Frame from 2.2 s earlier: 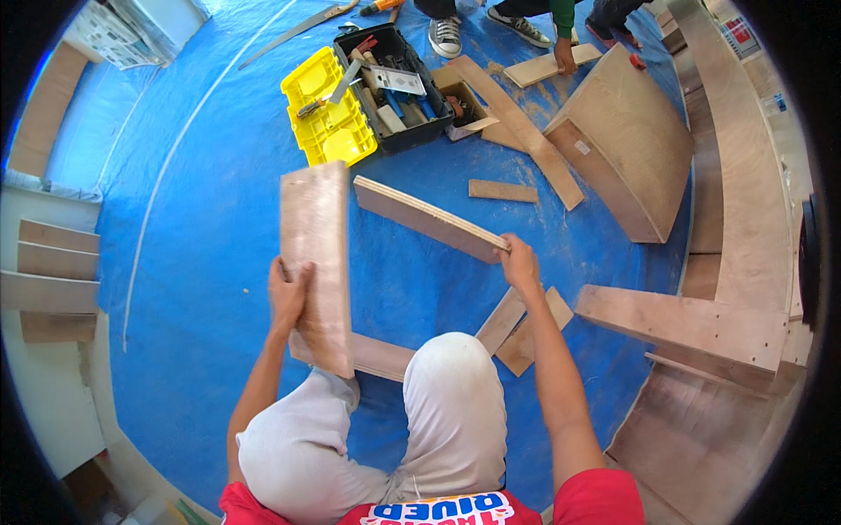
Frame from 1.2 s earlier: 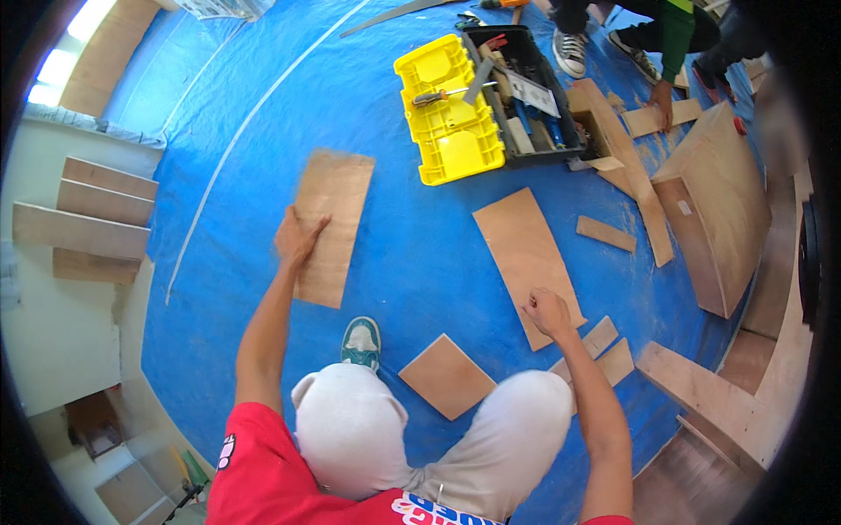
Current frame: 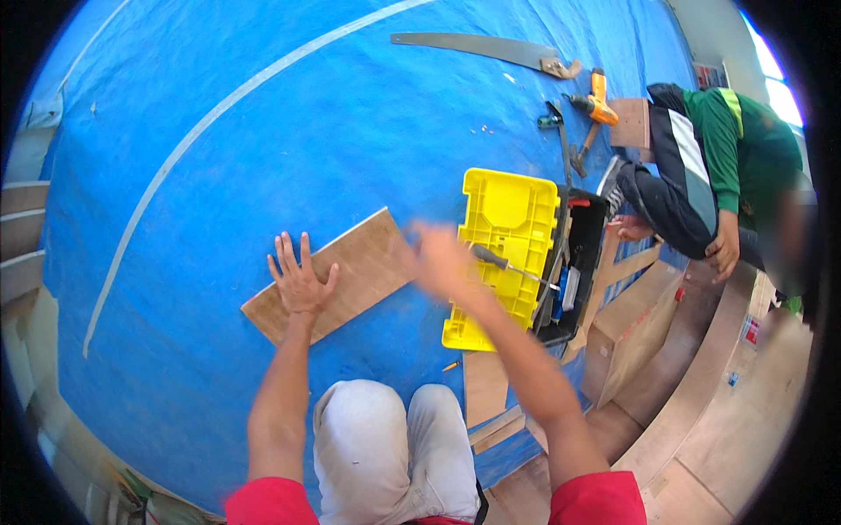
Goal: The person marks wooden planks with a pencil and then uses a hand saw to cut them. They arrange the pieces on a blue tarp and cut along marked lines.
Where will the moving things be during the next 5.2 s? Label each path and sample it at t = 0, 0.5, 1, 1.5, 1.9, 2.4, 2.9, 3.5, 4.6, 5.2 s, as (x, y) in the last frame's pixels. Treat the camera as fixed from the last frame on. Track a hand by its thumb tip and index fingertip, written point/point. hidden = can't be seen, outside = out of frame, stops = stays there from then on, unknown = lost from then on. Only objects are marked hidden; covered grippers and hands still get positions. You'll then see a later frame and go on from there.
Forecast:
light plywood plank: (485, 385) (485, 385) (485, 385) (485, 385) (485, 385) (485, 385) (485, 385) (482, 379) (506, 421) (503, 418)
hand saw with wooden handle: (489, 49) (489, 49) (495, 52) (467, 74) (474, 245) (529, 475) (468, 472) (432, 436) (470, 491) (481, 444)
right hand: (400, 249)/(413, 247) (491, 35)/(495, 46) (491, 48)/(490, 57) (476, 72)/(477, 70) (493, 218)/(472, 214) (559, 521)/(558, 516) (479, 474)/(478, 474) (439, 434)/(447, 428) (427, 524)/(429, 515) (454, 472)/(461, 465)

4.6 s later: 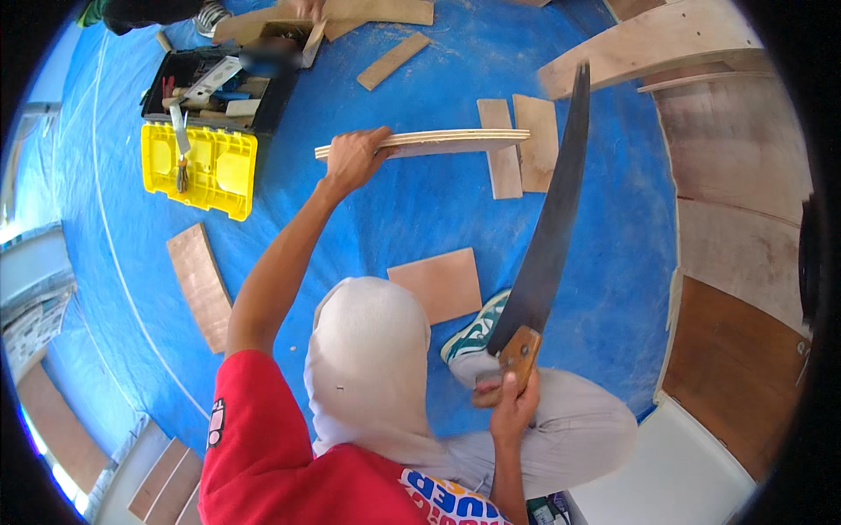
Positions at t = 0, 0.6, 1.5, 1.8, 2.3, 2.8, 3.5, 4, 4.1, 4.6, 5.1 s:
hand saw with wooden handle: (545, 256) (423, 201) (423, 204) (423, 205) (426, 203) (423, 215) (430, 251) (430, 172) (428, 170) (421, 172) (414, 164)
left hand: (395, 150)/(386, 140) (402, 136)/(389, 138) (406, 132)/(389, 136) (405, 130)/(388, 138) (404, 136)/(391, 134) (395, 138)/(385, 130) (398, 130)/(381, 124) (399, 132)/(391, 126) (401, 132)/(390, 124) (405, 123)/(381, 132) (405, 123)/(377, 132)
right hand: (509, 374)/(512, 353) (429, 273)/(440, 251) (426, 280)/(440, 254) (423, 280)/(439, 257) (425, 277)/(441, 257) (421, 291)/(437, 267) (431, 353)/(449, 332) (431, 243)/(451, 208) (427, 237)/(446, 202) (425, 239)/(441, 200) (412, 228)/(438, 189)

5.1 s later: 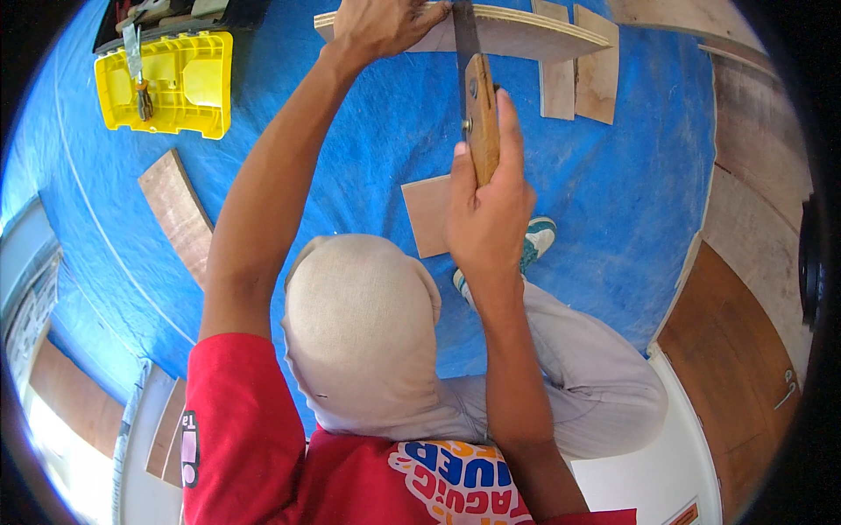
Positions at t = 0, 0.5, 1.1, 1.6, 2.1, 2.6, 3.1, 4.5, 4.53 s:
light plywood plank: (460, 31) (480, 71) (520, 154) (498, 172) (498, 105) (467, 137) (469, 144) (468, 155) (468, 155)
hand saw with wooden handle: (470, 59) (498, 98) (541, 178) (512, 190) (522, 156) (494, 157) (495, 147) (477, 172) (477, 173)
left hand: (445, 7)/(403, 17) (435, 63)/(420, 49) (498, 136)/(490, 117) (474, 159)/(467, 136) (464, 84)/(438, 60) (435, 121)/(429, 99) (453, 121)/(437, 104) (458, 129)/(450, 116) (458, 129)/(449, 116)
right hand: (460, 150)/(502, 100) (498, 211)/(537, 157) (510, 271)/(545, 238) (491, 281)/(517, 247) (495, 258)/(542, 217) (468, 236)/(485, 212) (474, 242)/(506, 209) (458, 281)/(490, 238) (458, 282)/(490, 239)

